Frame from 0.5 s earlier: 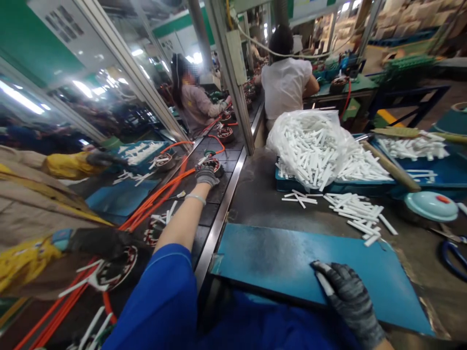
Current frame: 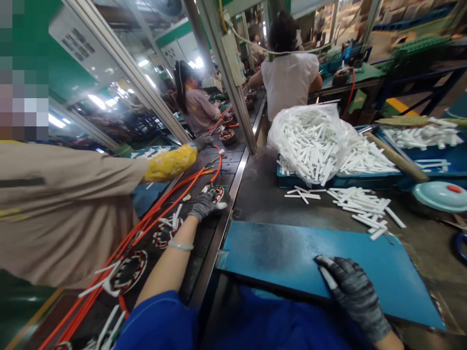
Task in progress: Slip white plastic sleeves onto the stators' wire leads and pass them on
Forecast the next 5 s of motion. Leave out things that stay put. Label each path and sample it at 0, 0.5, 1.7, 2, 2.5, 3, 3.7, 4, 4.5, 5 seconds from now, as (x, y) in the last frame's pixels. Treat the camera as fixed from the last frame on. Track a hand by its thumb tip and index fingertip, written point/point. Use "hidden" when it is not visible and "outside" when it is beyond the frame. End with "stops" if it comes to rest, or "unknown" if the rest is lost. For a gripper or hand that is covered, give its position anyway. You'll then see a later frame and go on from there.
copper-wound stator with orange cable: (214, 197) (265, 240) (286, 246) (288, 247) (285, 243) (288, 244) (291, 248) (289, 245) (284, 235) (282, 230)
white plastic sleeve: hidden hidden hidden hidden hidden hidden hidden (309, 197) (311, 195) (328, 240)
left hand: (226, 197)/(221, 191) (260, 239)/(267, 223) (261, 233)/(265, 227) (289, 244)/(288, 229) (281, 239)/(286, 239) (287, 239)/(281, 240) (308, 243)/(296, 239) (291, 269)/(291, 232) (299, 260)/(288, 227) (286, 260)/(289, 247)
right hand: (327, 268)/(319, 257) (295, 263)/(284, 257) (303, 246)/(295, 234) (298, 238)/(291, 229) (288, 234)/(281, 232) (293, 240)/(288, 232) (307, 239)/(305, 227) (310, 252)/(312, 246) (304, 210)/(302, 204) (336, 244)/(335, 240)

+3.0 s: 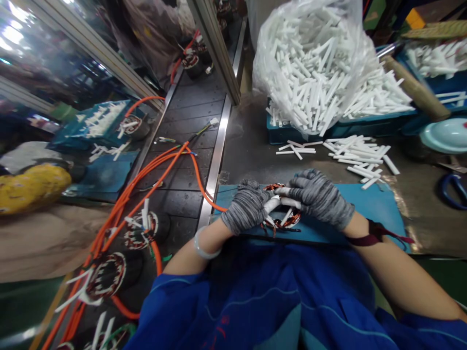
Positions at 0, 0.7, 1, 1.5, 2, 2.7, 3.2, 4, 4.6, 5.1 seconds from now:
copper-wound stator with orange cable: (280, 206) (283, 208) (282, 207) (275, 196) (273, 194) (273, 194) (271, 195) stops
white plastic sleeve: hidden hidden (304, 152) (305, 151) (324, 199) (297, 196) (295, 191) (292, 183) stops
white plastic sleeve: hidden hidden hidden hidden hidden hidden hidden (320, 193) (305, 209) (292, 209)
left hand: (278, 199)/(271, 199) (299, 200)/(287, 198) (282, 227)/(283, 192) (289, 216)/(279, 187) (277, 220)/(280, 207) (279, 218)/(283, 199) (278, 215)/(282, 197) stops
right hand: (284, 200)/(279, 192) (300, 198)/(297, 186) (302, 211)/(303, 203) (296, 168)/(293, 161) (329, 200)/(328, 195) (302, 190)/(308, 210) (287, 190)/(279, 184) (311, 196)/(310, 187) (300, 212)/(296, 203) (294, 206)/(296, 226)

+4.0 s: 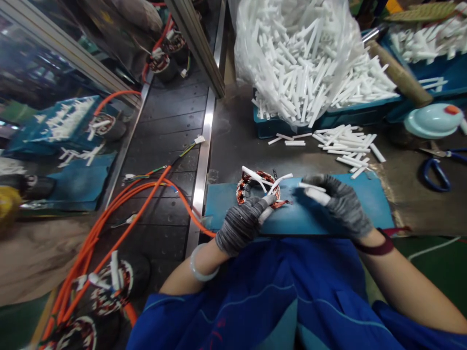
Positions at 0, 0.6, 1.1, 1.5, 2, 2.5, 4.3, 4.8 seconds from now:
copper-wound stator with orange cable: (258, 193) (261, 192) (260, 194) (259, 192) (260, 192) (265, 191) (41, 256) (41, 256)
white plastic sleeve: (312, 187) (297, 204) (284, 205) (298, 206) (285, 205) (286, 205) hidden hidden
right hand: (302, 190)/(301, 181) (292, 208)/(288, 198) (287, 202)/(289, 222) (294, 208)/(288, 200) (287, 203)/(281, 208) (305, 192)/(292, 200) unknown

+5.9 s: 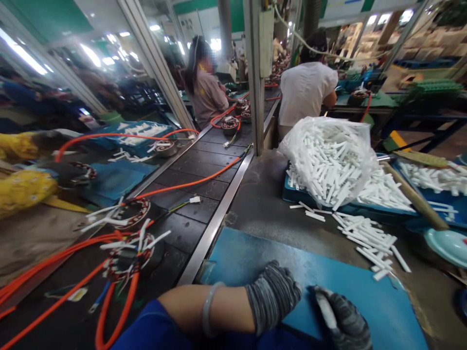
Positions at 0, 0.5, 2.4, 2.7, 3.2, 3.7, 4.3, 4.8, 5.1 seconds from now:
left hand: (292, 303)/(296, 290) (292, 309)/(301, 291) (302, 313)/(304, 291) (304, 311)/(307, 292) (302, 314)/(305, 288) (301, 312)/(304, 288) (301, 309)/(304, 290) stops

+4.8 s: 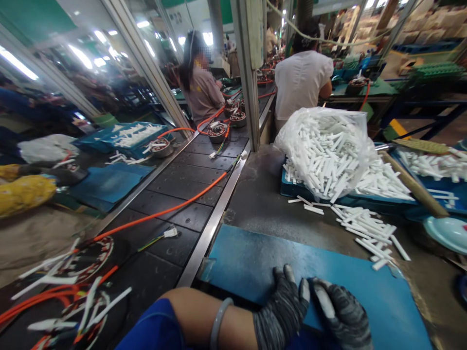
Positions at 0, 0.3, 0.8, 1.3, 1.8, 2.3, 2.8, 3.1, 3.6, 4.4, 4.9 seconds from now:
left hand: (300, 300)/(304, 281) (300, 301)/(305, 283) (299, 302)/(304, 283) (300, 302)/(305, 283) (301, 302)/(305, 283) (300, 303)/(307, 284) (303, 306)/(305, 284) (302, 309)/(307, 286) (304, 308)/(306, 287) (307, 311)/(306, 286) (301, 306)/(307, 286)

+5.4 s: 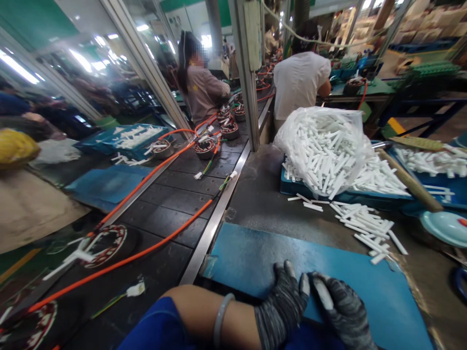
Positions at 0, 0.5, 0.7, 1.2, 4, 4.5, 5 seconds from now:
copper-wound stator with orange cable: (206, 147) (206, 147) (206, 147) (206, 147) (206, 147) (206, 147) (181, 163)
orange power cable: (145, 181) (145, 181) (145, 181) (145, 181) hidden hidden (125, 214)

